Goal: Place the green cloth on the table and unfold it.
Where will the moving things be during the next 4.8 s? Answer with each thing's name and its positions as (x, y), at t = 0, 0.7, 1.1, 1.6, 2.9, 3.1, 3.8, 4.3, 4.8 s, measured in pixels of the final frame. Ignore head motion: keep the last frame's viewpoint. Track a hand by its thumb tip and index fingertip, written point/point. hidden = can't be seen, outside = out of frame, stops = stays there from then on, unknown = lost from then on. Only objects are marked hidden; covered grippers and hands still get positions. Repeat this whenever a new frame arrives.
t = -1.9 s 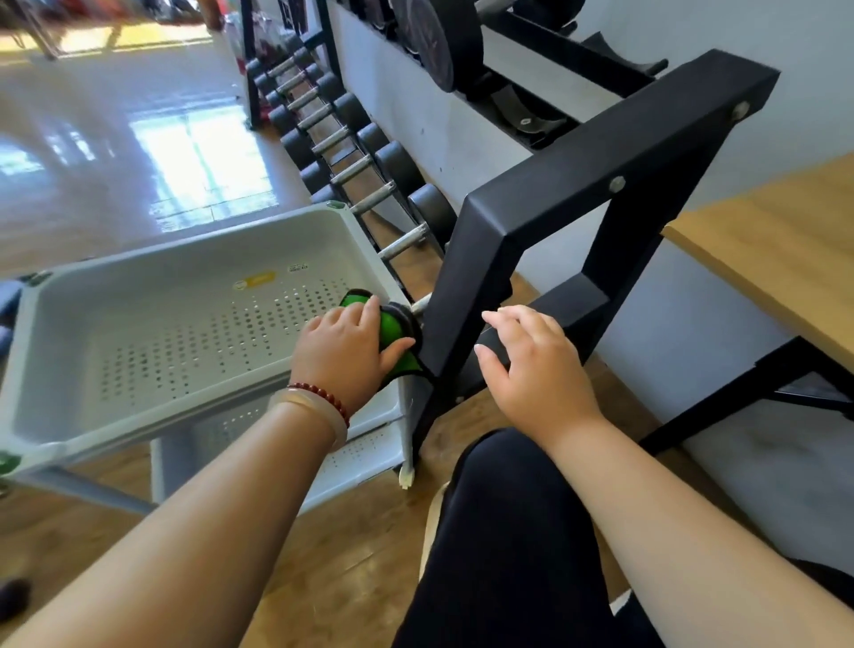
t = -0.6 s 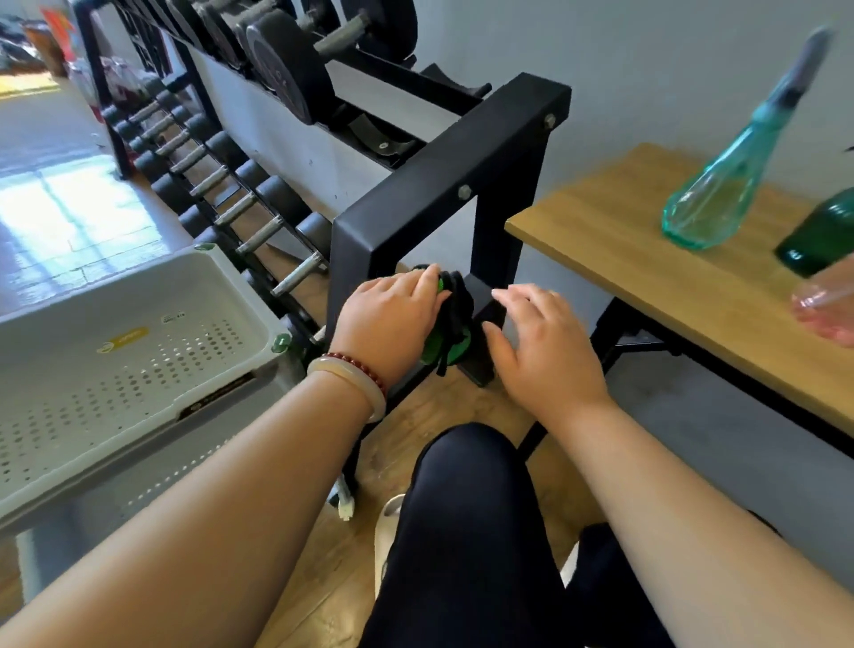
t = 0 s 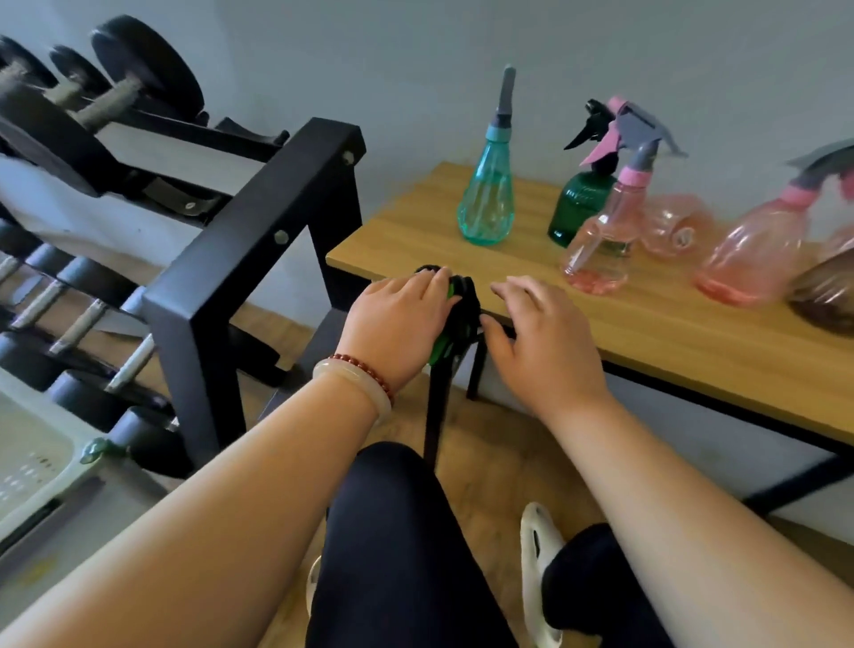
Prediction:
green cloth with black trim: (451, 321) (635, 319) (693, 323) (700, 315) (747, 269) (731, 265) (714, 264) (709, 286) (719, 262)
left hand: (448, 297)/(433, 275) (629, 290)/(602, 277) (682, 294)/(653, 278) (693, 283)/(713, 243) (691, 242)/(704, 247) (695, 224)/(704, 242) (620, 223)/(628, 243) (590, 245)/(598, 240) (591, 243)/(604, 225)
right hand: (489, 319)/(500, 290) (659, 315)/(665, 293) (706, 314)/(707, 294) (704, 300)/(715, 260) (746, 256)/(757, 230) (751, 240)/(735, 237) (772, 263)/(800, 211) (743, 288)/(763, 261) (801, 258)/(800, 256)

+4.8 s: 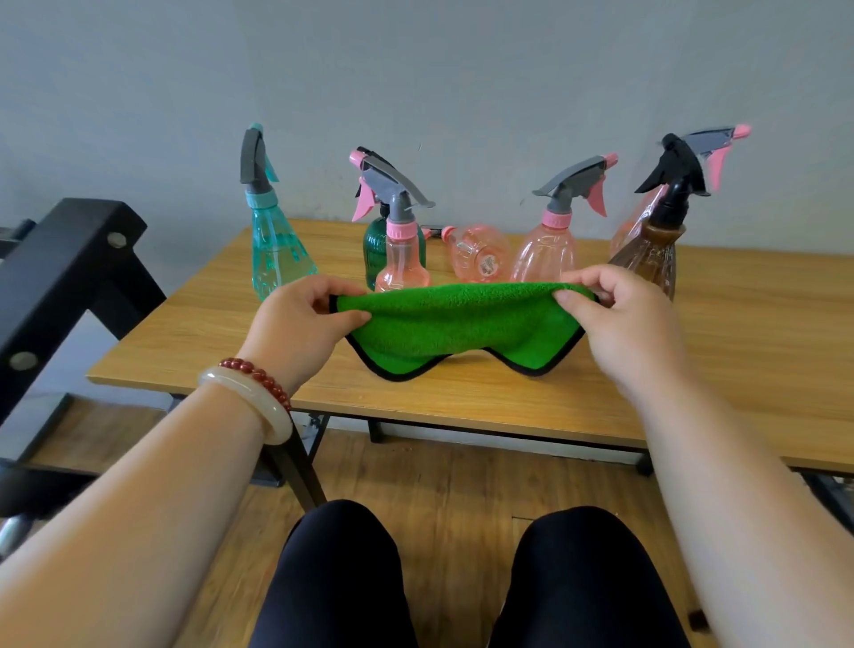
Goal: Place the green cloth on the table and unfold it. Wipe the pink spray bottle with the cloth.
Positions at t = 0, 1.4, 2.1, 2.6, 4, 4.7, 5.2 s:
green cloth with black trim: (463, 322) (517, 327) (447, 348) (459, 344) (476, 323) (450, 305) (487, 291)
left hand: (367, 308)/(369, 290) (489, 304)/(499, 292) (461, 284)/(456, 268) (440, 252)/(432, 283) (448, 299)/(448, 299) (419, 282)/(434, 276) (427, 276)/(387, 239)
right hand: (556, 287)/(553, 286) (480, 200)/(486, 217) (464, 328)/(479, 292) (468, 315)/(477, 297) (487, 317)/(489, 296) (440, 321)/(447, 265) (484, 292)/(481, 283)

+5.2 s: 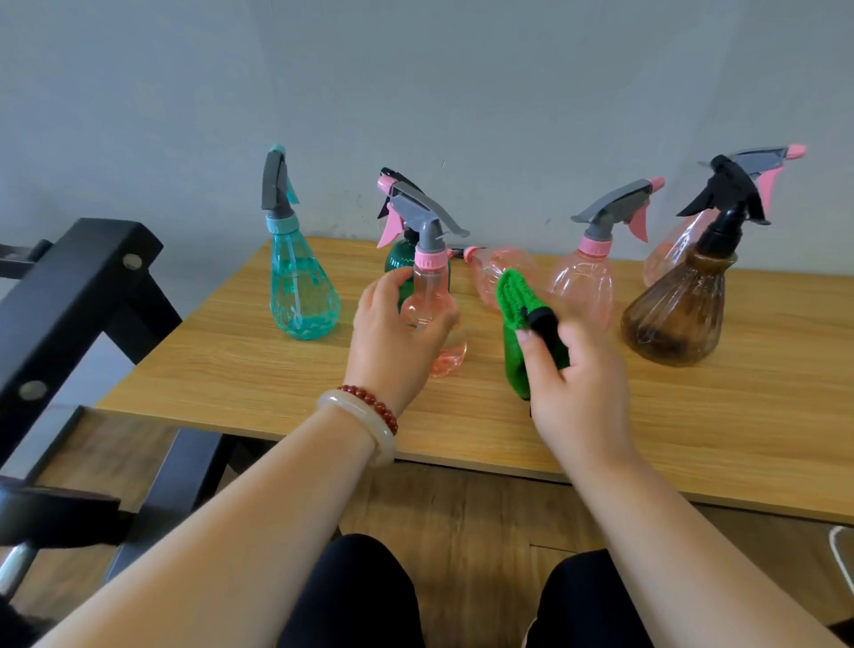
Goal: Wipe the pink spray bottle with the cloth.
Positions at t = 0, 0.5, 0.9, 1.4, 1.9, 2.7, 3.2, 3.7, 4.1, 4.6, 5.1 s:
green cloth with black trim: (526, 327) (559, 319) (545, 287) (503, 236) (507, 241) (539, 249) (521, 242) (543, 257) (536, 241) (550, 247) (581, 243)
pink gourd-shaped spray bottle: (431, 294) (468, 295) (463, 286) (486, 293) (505, 296) (510, 296) (508, 297) (515, 294) (519, 294) (520, 295) (528, 299)
left hand: (458, 308)/(415, 266) (480, 312)/(472, 278) (444, 223)/(422, 182) (474, 246)/(487, 216) (484, 242)/(495, 217) (487, 240)/(494, 215) (487, 240)/(494, 215) (491, 238)/(499, 214) (487, 239)/(495, 215) (484, 239)/(492, 215) (528, 215)/(531, 190)
right hand: (523, 328)/(519, 317) (565, 316)/(566, 297) (547, 290)/(554, 238) (525, 250)/(508, 198) (540, 247)/(519, 195) (570, 257)/(550, 201) (543, 261)/(525, 221) (559, 272)/(547, 237) (550, 260)/(546, 219) (567, 262)/(561, 220) (601, 249)/(581, 203)

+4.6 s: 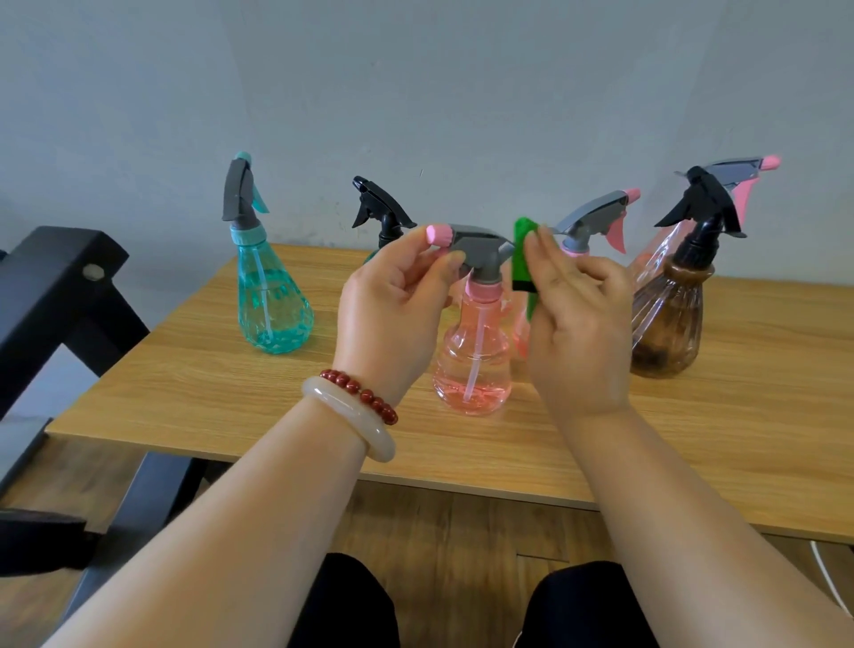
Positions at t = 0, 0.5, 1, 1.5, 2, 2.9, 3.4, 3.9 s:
green cloth with black trim: (524, 261) (555, 258) (534, 258) (536, 255) (511, 274) (529, 303) (512, 290) (502, 273)
left hand: (453, 254)/(459, 230) (498, 229)/(502, 203) (486, 234)/(505, 223) (489, 234)/(506, 227) (481, 233)/(504, 224) (474, 233)/(500, 224) (469, 223)/(493, 161) (467, 226)/(482, 218)
right hand: (541, 276)/(535, 233) (575, 264)/(554, 216) (556, 257)/(510, 231) (569, 257)/(513, 230) (543, 288)/(518, 254) (551, 305)/(532, 279) (525, 297)/(514, 267) (504, 276)/(490, 252)

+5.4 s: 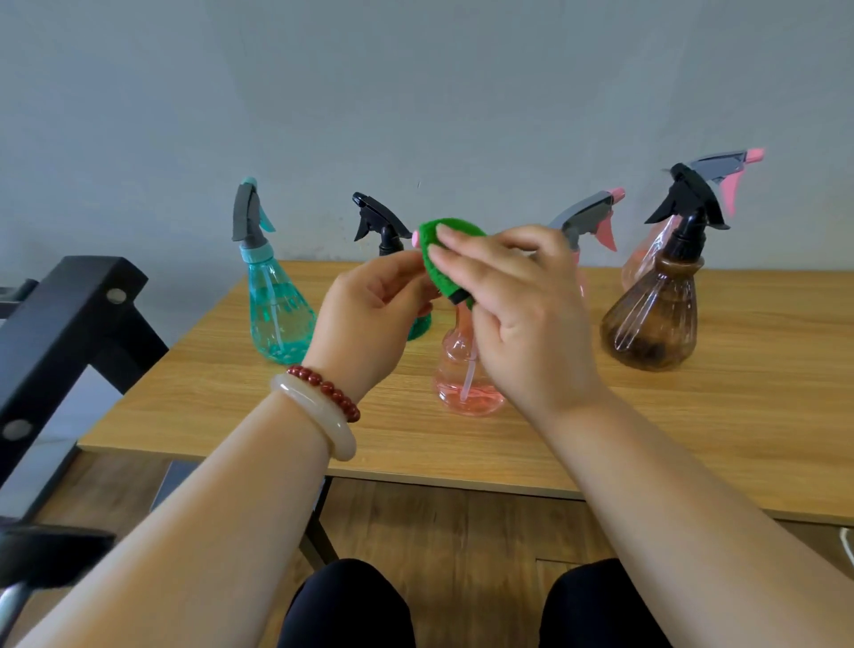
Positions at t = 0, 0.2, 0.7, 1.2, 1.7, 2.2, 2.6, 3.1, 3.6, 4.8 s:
green cloth with black trim: (447, 257) (470, 281) (472, 248) (451, 243) (460, 242) (545, 282) (548, 304) (520, 306) (529, 322) (503, 260)
pink gourd-shaped spray bottle: (464, 327) (465, 331) (474, 324) (475, 327) (478, 326) (489, 326) (490, 324) (482, 329) (481, 328) (470, 330)
left hand: (434, 272)/(451, 253) (433, 274)/(453, 258) (442, 278)/(459, 262) (443, 281)/(454, 269) (449, 283)/(458, 272) (452, 290)/(467, 261) (488, 304)/(491, 248) (490, 301)/(470, 229) (490, 301)/(471, 234) (478, 312)/(448, 247)
right hand: (487, 253)/(446, 232) (480, 280)/(454, 265) (503, 250)/(466, 229) (502, 242)/(444, 227) (510, 228)/(457, 225) (585, 289)/(545, 248) (584, 313)/(550, 270) (559, 302)/(516, 288) (570, 322)/(530, 302) (523, 261)/(496, 242)

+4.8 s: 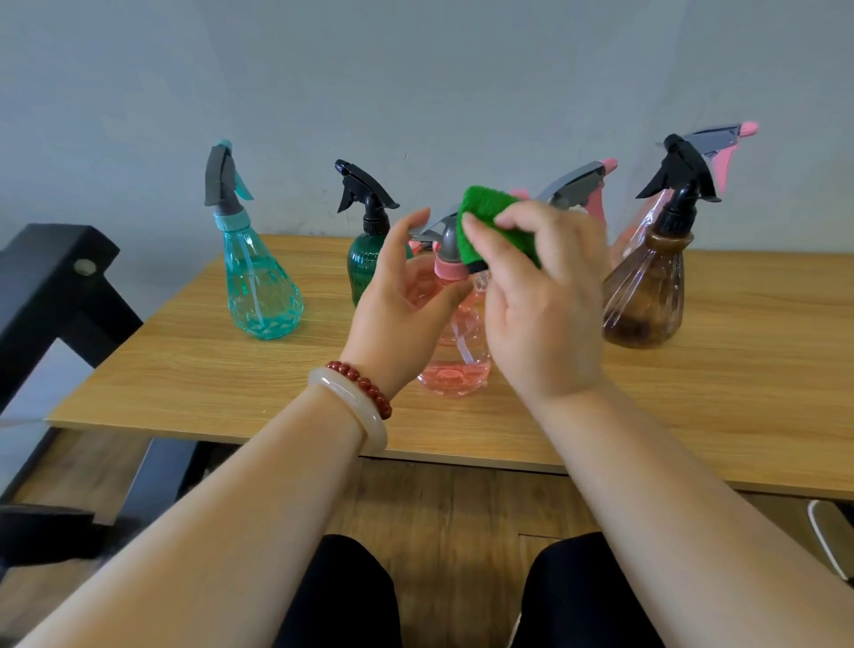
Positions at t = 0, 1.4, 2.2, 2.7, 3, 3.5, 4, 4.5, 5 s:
green cloth with black trim: (490, 227) (481, 220) (468, 287) (467, 285) (457, 293) (455, 274) (464, 269) (476, 295) (486, 309)
pink gourd-shaped spray bottle: (455, 302) (462, 301) (457, 290) (455, 281) (451, 278) stops
left hand: (463, 284)/(434, 215) (478, 283)/(451, 221) (463, 319)/(455, 268) (456, 306)/(449, 262) (452, 304)/(443, 263) (453, 302)/(447, 264) (447, 325)/(434, 260) (478, 322)/(443, 264) (467, 319)/(445, 261)
right hand: (511, 227)/(483, 209) (494, 213)/(474, 206) (494, 285)/(465, 276) (490, 279)/(467, 272) (479, 285)/(453, 284) (472, 265)/(454, 261) (490, 270)/(463, 254) (502, 301)/(472, 286) (509, 300)/(477, 285)

